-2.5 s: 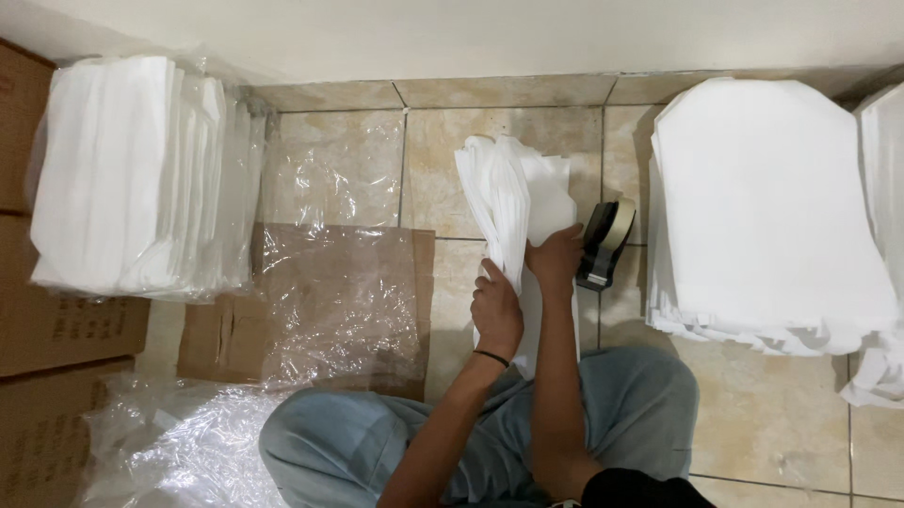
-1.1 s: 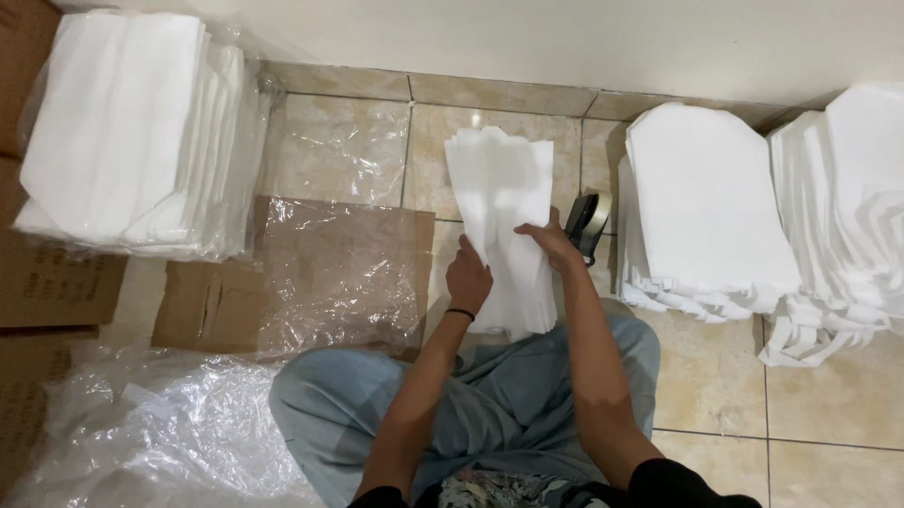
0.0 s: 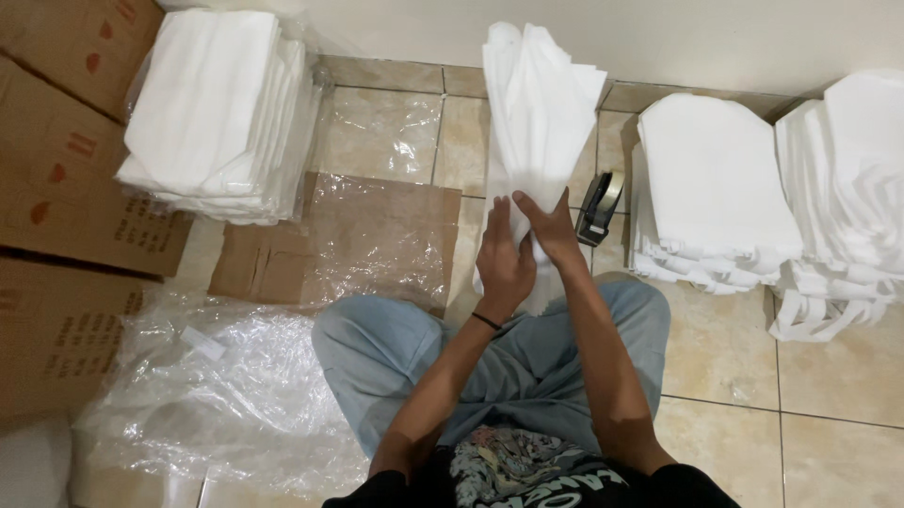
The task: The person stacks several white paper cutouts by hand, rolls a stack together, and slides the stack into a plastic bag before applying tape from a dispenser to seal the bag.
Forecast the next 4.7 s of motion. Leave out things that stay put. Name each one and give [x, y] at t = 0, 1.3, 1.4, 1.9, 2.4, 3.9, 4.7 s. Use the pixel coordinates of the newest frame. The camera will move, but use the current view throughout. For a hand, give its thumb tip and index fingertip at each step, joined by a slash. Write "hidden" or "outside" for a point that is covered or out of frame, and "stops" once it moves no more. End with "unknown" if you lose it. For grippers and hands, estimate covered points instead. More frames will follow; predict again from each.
stack of white cutouts: [534, 167] [559, 245] [559, 250] [536, 286] [501, 309] [464, 233] [468, 223]
clear plastic bag: [379, 200] [380, 204] [381, 202] [395, 199] [402, 184] [482, 241] [476, 225]
left hand: [523, 238]/[502, 199] [392, 268]/[390, 260] [391, 272]/[388, 259] [462, 193]/[466, 184] [424, 180]/[425, 187] [358, 237]/[371, 229] [442, 225]/[429, 197]
right hand: [496, 182]/[553, 177] [535, 277]/[570, 243] [532, 284]/[565, 251] [534, 342]/[552, 277] [504, 348]/[532, 286] [450, 265]/[488, 223] [455, 241]/[489, 199]

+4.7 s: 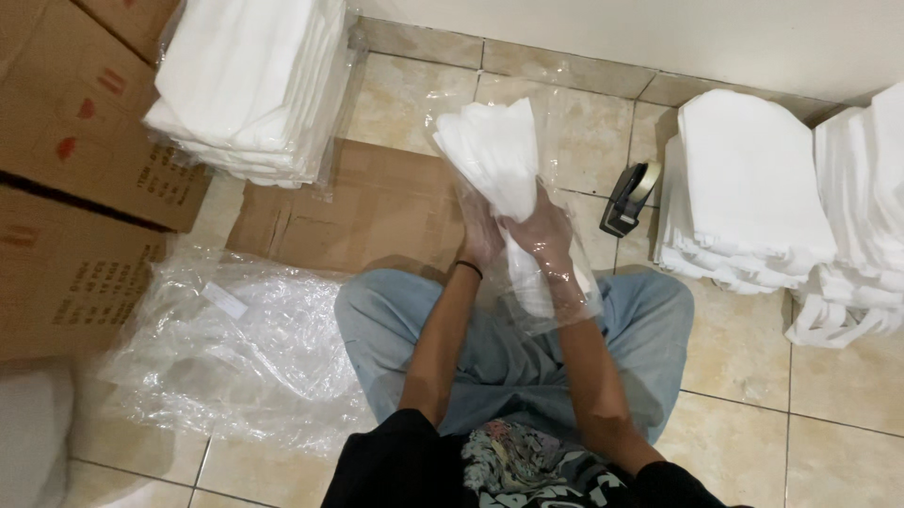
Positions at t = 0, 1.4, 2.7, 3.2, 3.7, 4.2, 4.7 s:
stack of white cutouts: [514, 200] [528, 189] [521, 194] [520, 198] [522, 201] stops
clear plastic bag: [517, 205] [534, 190] [526, 198] stops
left hand: [484, 202]/[473, 172] [481, 253]/[490, 235] [480, 264]/[488, 237] [481, 268]/[488, 237] [479, 268]/[486, 236] [482, 257]/[487, 237] [483, 256]/[487, 237]
right hand: [500, 217]/[537, 178] [514, 185]/[566, 172] [512, 182]/[565, 179] [514, 181]/[567, 182] [505, 179]/[559, 179] [520, 173]/[559, 170] [526, 170]/[559, 166]

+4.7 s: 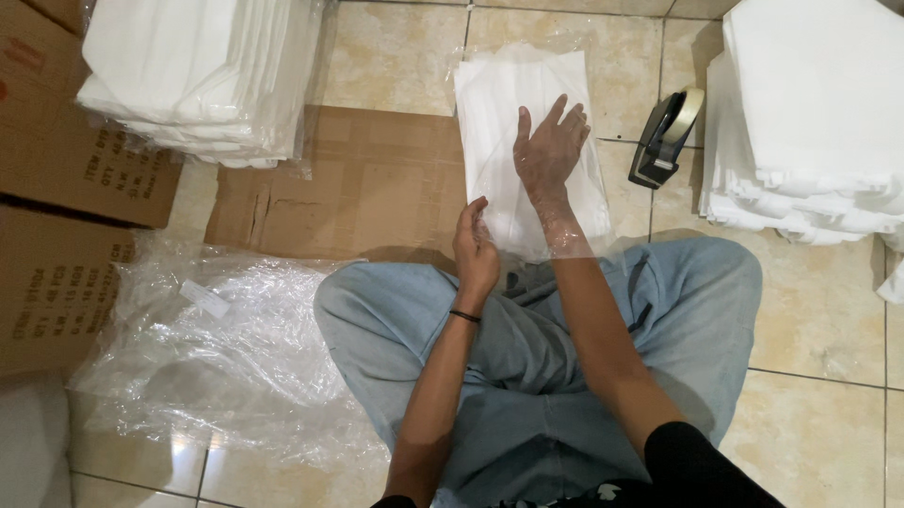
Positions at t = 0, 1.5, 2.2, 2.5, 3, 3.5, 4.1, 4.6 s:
stack of white cutouts: [530, 148] [536, 158] [538, 151] [541, 151] [541, 140] [546, 132] [567, 137] [564, 140]
clear plastic bag: [531, 148] [539, 159] [542, 155] [544, 154] [545, 149] [545, 138] [563, 149] [560, 154]
left hand: [478, 222]/[481, 198] [518, 246]/[524, 224] [549, 278]/[546, 280] [550, 277]/[549, 274] [502, 259]/[484, 224] [484, 237]/[488, 234] [551, 276]/[539, 246] [524, 293]/[519, 302]
right hand: [523, 107]/[566, 98] [505, 189]/[519, 161] [504, 246]/[502, 208] [517, 231]/[505, 203] [509, 228]/[499, 202] [485, 200]/[490, 173] [506, 229]/[506, 201] [497, 178]/[493, 164]

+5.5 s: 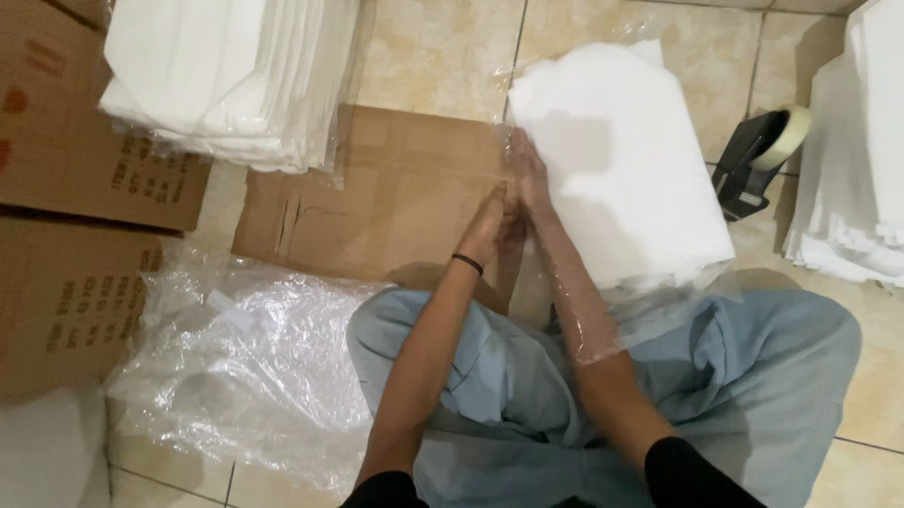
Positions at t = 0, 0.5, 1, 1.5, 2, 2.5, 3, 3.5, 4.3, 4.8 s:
stack of white cutouts: [619, 167] [624, 164] [622, 162] [623, 166] [611, 173] [616, 173] [621, 179] [588, 177] [587, 162] [588, 158]
clear plastic bag: [613, 183] [618, 184] [615, 183] [615, 185] [607, 189] [611, 186] [616, 183] [586, 190] [590, 181] [589, 174]
left hand: [511, 187]/[512, 194] [549, 227]/[556, 241] [514, 235]/[519, 243] [517, 217]/[530, 215] [528, 215]/[528, 210] [514, 219]/[500, 207] [513, 235]/[522, 241] [535, 311]/[538, 321] [547, 182]/[503, 167] [533, 134]/[509, 142]
right hand: [520, 145]/[524, 125] [540, 135]/[508, 127] [517, 151]/[522, 125] [522, 151]/[516, 116] [533, 200]/[547, 163] [586, 242]/[575, 212] [567, 266]/[582, 227] [548, 272]/[553, 245] [523, 278]/[503, 261] [531, 302]/[500, 293]

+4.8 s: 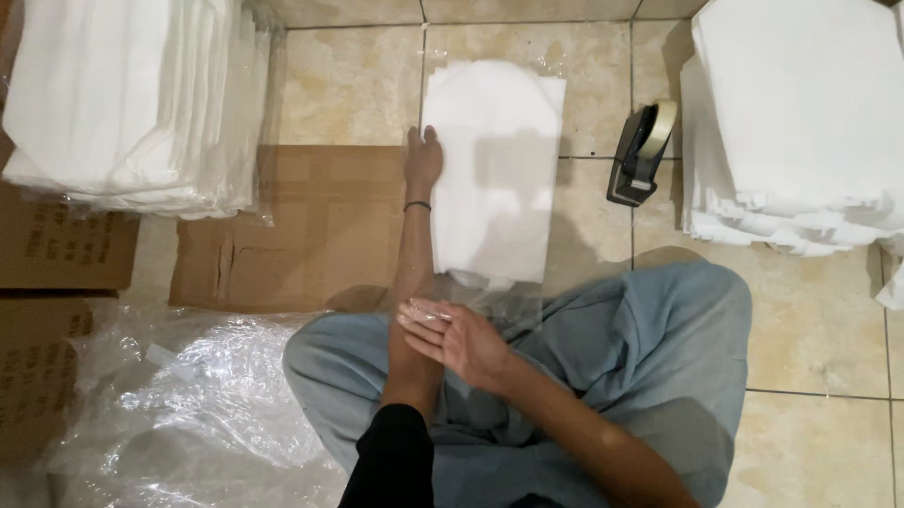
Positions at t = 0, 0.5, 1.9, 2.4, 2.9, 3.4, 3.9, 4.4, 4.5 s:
stack of white cutouts: [492, 169] [489, 181] [483, 190] [487, 191] [487, 167] [495, 149] [498, 142] [495, 136] [495, 134]
clear plastic bag: [486, 183] [486, 194] [481, 201] [485, 201] [487, 175] [495, 161] [498, 155] [494, 148] [494, 147]
left hand: [435, 154]/[420, 164] [427, 161]/[412, 145] [469, 280]/[444, 241] [463, 284]/[457, 283] [453, 268]/[454, 260] [463, 277]/[470, 246] [459, 255]/[464, 233] [459, 250]/[463, 223] [462, 251]/[464, 224]
right hand: [440, 309]/[415, 305] [548, 164]/[569, 153] [498, 301]/[536, 236] [504, 309]/[513, 308] [519, 270]/[522, 269] [541, 266]/[531, 257] [544, 252]/[539, 236] [539, 242]/[531, 222] [536, 244]/[532, 221]

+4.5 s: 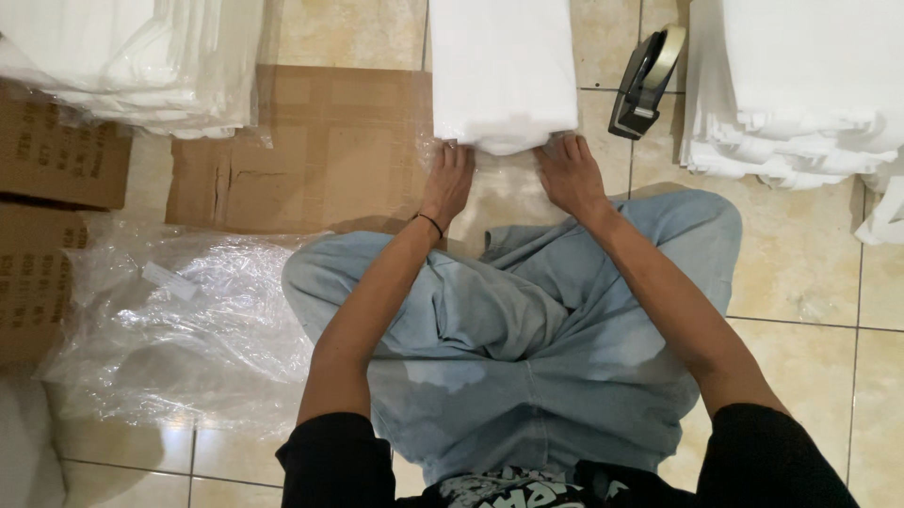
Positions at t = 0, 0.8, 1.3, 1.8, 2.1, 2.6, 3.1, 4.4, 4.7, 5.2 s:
clear plastic bag: [501, 68] [497, 58] [497, 57] [497, 62] [497, 64] [499, 63] [505, 65] [499, 54] [500, 52] [500, 46]
left hand: [463, 180]/[466, 151] [481, 181]/[474, 144] [491, 177]/[455, 139] [484, 171]/[452, 136] [482, 170]/[452, 138] [481, 173]/[452, 140] [452, 169]/[451, 153] [425, 110]/[426, 110] [421, 103]/[425, 103] [421, 97]/[427, 97]
right hand: [539, 171]/[536, 147] [517, 177]/[540, 136] [516, 173]/[552, 130] [541, 172]/[544, 157] [531, 177]/[535, 170] [549, 173]/[562, 159] [553, 187]/[556, 172] [579, 111]/[578, 119] [579, 105]/[575, 113] [575, 98]/[576, 100]

